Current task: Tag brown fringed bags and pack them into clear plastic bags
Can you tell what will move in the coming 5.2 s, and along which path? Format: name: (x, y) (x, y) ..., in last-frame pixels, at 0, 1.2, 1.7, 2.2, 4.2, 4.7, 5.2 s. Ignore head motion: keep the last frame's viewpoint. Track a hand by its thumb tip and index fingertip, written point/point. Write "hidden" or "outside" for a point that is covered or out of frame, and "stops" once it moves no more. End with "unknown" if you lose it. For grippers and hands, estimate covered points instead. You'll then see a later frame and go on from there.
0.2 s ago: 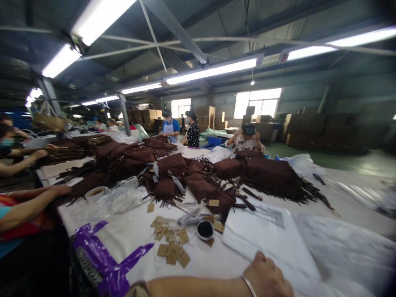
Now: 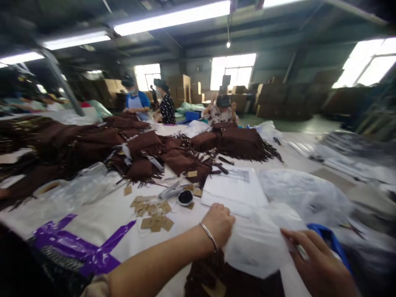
clear plastic bag: (260, 239) (241, 202) (236, 206) (239, 211) (241, 234) (239, 281) outside
left hand: (232, 230)/(231, 227) (203, 198)/(206, 201) (208, 202)/(208, 206) (214, 207)/(215, 210) (196, 237)/(201, 241) (184, 287)/(188, 287) outside

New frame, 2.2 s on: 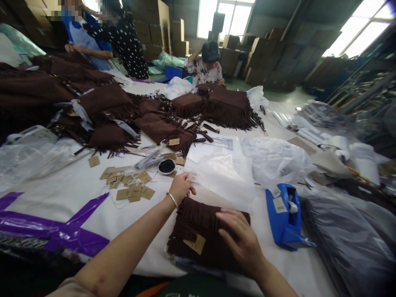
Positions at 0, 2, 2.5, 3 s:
clear plastic bag: (222, 177) (220, 195) (215, 231) (216, 247)
left hand: (196, 176)/(197, 178) (177, 205)/(183, 207) (165, 249)/(170, 246) (157, 275)/(163, 265)
right hand: (220, 230)/(217, 213) (254, 225)/(252, 220) (259, 279)/(253, 266) outside/(280, 276)

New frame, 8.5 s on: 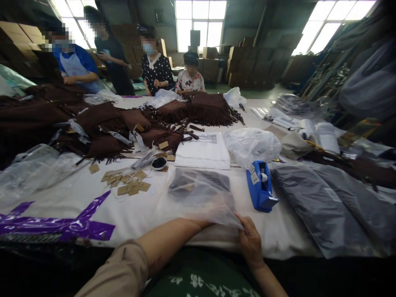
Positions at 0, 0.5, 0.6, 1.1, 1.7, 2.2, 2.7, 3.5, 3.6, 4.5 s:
brown fringed bag: hidden hidden (197, 190) (197, 188) (201, 190) (201, 190) (201, 190) (201, 203) (201, 203) (206, 203)
clear plastic bag: (201, 196) (195, 200) (196, 200) (196, 199) (199, 200) (200, 199) (202, 199) (201, 206) (200, 205) (205, 205)
right hand: (240, 225)/(234, 214) (239, 233)/(234, 221) (238, 232)/(236, 218) (245, 243)/(229, 222) (245, 237)/(226, 227) (209, 213)/(205, 196) (236, 249)/(223, 225) (236, 215)/(236, 222) stops

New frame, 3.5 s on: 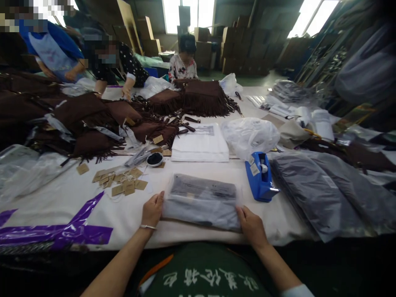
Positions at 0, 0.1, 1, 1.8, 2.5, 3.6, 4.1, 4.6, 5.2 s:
piece of clear tape: hidden hidden hidden hidden hidden hidden (274, 189) (273, 183) (230, 187)
left hand: (162, 193)/(162, 202) (159, 188)/(159, 192) (204, 214)/(204, 211) (166, 204)/(162, 202) (170, 194)/(167, 195) (199, 195)/(196, 195) stops
right hand: (238, 209)/(237, 215) (238, 209)/(237, 215) (238, 210)/(237, 215) (238, 211)/(237, 214) (242, 214)/(240, 219) (263, 202)/(260, 207) (278, 190)/(270, 190) (280, 185)/(283, 176) (236, 203)/(235, 183)

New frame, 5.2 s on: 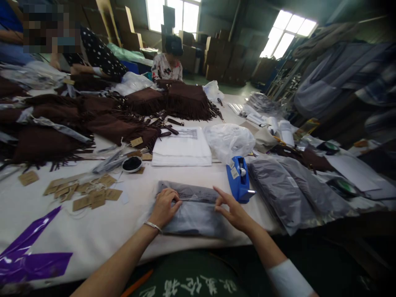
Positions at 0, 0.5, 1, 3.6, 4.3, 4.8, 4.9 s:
brown fringed bag: (123, 131) (123, 131) (123, 131) (123, 131) (123, 131) (128, 128) (123, 119)
piece of clear tape: (213, 193) (200, 193) hidden hidden hidden hidden hidden
left hand: (181, 202)/(179, 203) (180, 203)/(179, 204) (172, 204)/(172, 201) (153, 203)/(154, 205) (101, 134)/(103, 136) (103, 112)/(107, 115) (104, 104)/(105, 106)
right hand: (219, 209)/(218, 188) (203, 204)/(200, 181) (202, 192)/(199, 191) unknown

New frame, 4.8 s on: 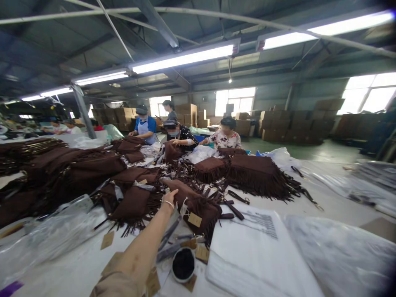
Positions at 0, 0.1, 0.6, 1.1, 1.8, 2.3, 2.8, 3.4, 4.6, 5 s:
brown fringed bag: (193, 204) (192, 197) outside outside outside outside outside outside outside outside
left hand: (179, 187)/(180, 188) (182, 184)/(182, 184) outside outside outside outside unknown

